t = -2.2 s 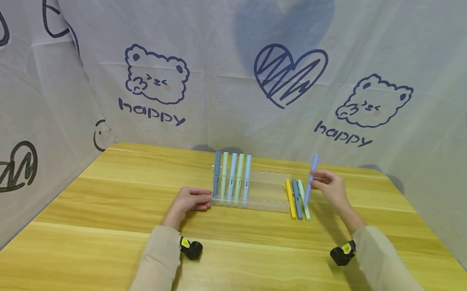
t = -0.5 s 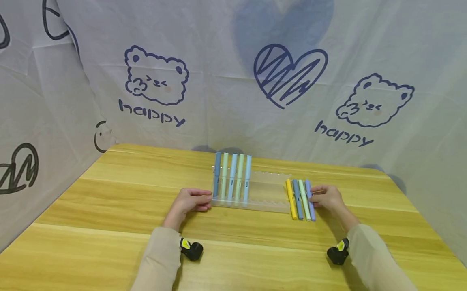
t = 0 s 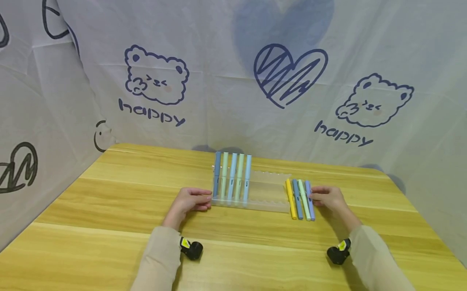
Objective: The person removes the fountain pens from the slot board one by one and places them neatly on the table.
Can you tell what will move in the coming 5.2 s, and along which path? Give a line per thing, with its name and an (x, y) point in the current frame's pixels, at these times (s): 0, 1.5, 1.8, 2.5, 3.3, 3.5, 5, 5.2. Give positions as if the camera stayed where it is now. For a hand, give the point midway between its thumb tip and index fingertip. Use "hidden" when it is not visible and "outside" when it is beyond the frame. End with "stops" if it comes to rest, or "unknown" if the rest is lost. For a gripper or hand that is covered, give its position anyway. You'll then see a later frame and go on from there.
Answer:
light blue fountain pen: (247, 179) (247, 179) (247, 179) (247, 179) (247, 179) (248, 179) (254, 172) (256, 172)
right hand: (305, 190) (279, 180) (270, 179) (252, 180) (244, 182) (244, 182) (249, 174) (252, 173)

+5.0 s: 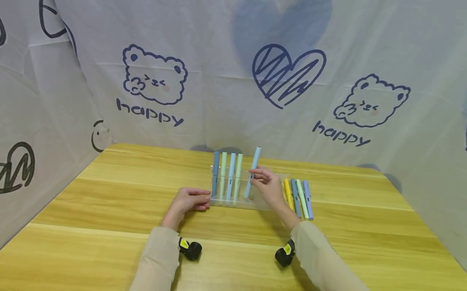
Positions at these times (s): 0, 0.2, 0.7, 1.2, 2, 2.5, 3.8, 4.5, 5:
light blue fountain pen: (252, 172) (254, 172) (264, 172) (277, 174) (301, 176) (315, 181) (315, 199) stops
right hand: (248, 174) (250, 173) (259, 173) (273, 174) (295, 175) (306, 178) (308, 195) (309, 191) (303, 181)

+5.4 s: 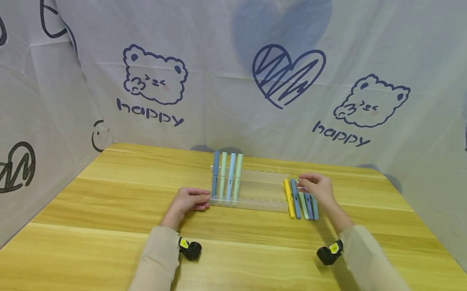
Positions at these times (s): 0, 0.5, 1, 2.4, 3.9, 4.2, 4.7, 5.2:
pale green fountain pen: (238, 178) (238, 178) (238, 178) (238, 177) (244, 174) (246, 174) (258, 177) (274, 179)
right hand: (293, 176) (276, 175) (261, 175) (237, 177) (240, 172) (242, 171) (254, 173) (269, 174)

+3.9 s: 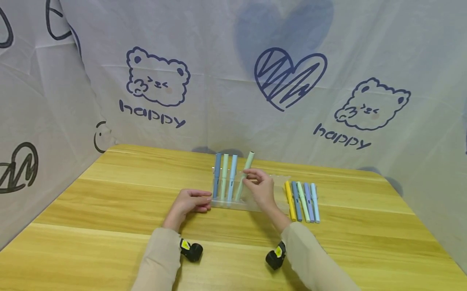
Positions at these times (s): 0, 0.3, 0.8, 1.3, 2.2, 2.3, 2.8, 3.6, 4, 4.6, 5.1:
pale green fountain pen: (245, 175) (247, 176) (259, 179) (275, 181) (306, 185) (309, 186) (320, 190) (322, 201) (322, 203) stops
right hand: (241, 174) (244, 173) (255, 174) (270, 176) (299, 178) (302, 179) (311, 183) (314, 194) (315, 195) (315, 194) (311, 184)

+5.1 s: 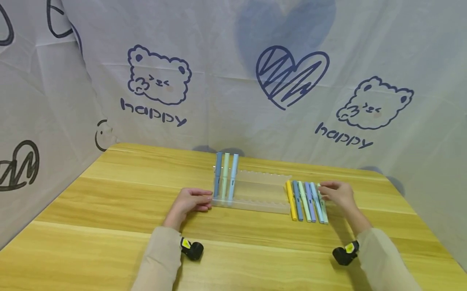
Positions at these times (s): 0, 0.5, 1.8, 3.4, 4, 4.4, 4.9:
light blue fountain pen: (233, 178) (233, 178) (233, 178) (233, 178) (233, 178) (235, 175) (242, 172)
right hand: (313, 184) (301, 180) (259, 177) (229, 176) (231, 175) (233, 173) (239, 170)

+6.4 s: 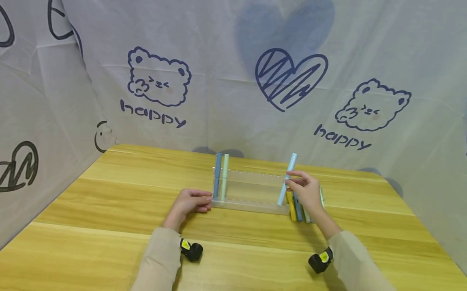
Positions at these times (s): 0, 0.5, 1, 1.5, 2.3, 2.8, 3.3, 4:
light blue fountain pen: (287, 179) (305, 182) (320, 186) (328, 191) (329, 202) stops
right hand: (282, 175) (298, 176) (312, 179) (319, 184) (321, 196) (320, 197) (321, 196) (314, 183)

